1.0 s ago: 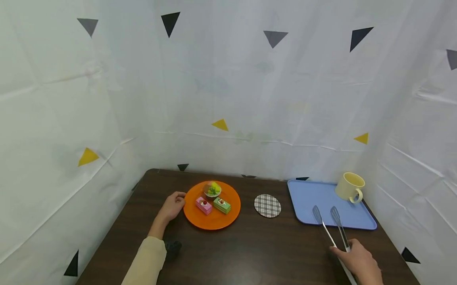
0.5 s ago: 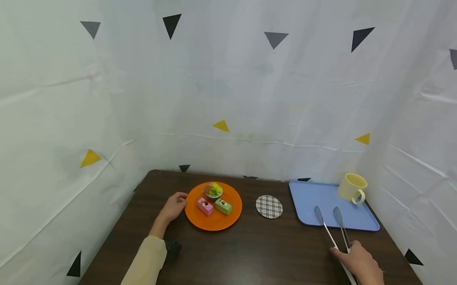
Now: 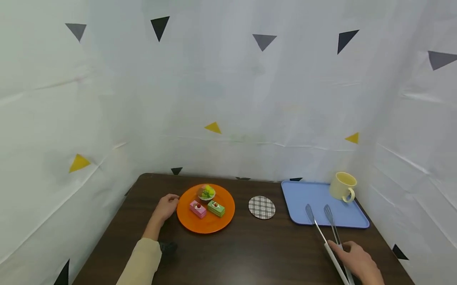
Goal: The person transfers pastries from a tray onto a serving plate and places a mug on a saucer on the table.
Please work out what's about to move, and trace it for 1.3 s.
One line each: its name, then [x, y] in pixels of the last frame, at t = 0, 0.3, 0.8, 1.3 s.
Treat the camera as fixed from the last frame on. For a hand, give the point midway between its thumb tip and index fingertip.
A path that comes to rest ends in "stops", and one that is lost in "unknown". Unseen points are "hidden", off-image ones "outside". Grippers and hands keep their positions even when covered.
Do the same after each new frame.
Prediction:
left hand: [182, 196] [181, 193] [217, 174] [250, 189]
right hand: [335, 243] [348, 230] [355, 207] [359, 188]

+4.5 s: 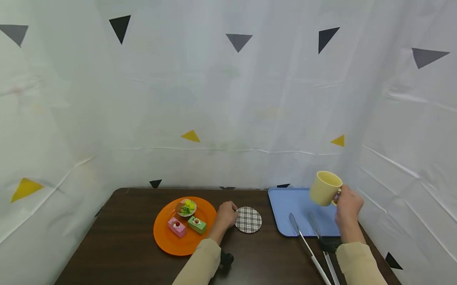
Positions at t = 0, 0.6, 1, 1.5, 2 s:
yellow mug: [325, 188] [296, 188] [276, 200] [257, 207] [251, 208]
right hand: [338, 188] [313, 189] [291, 197] [270, 204] [265, 209]

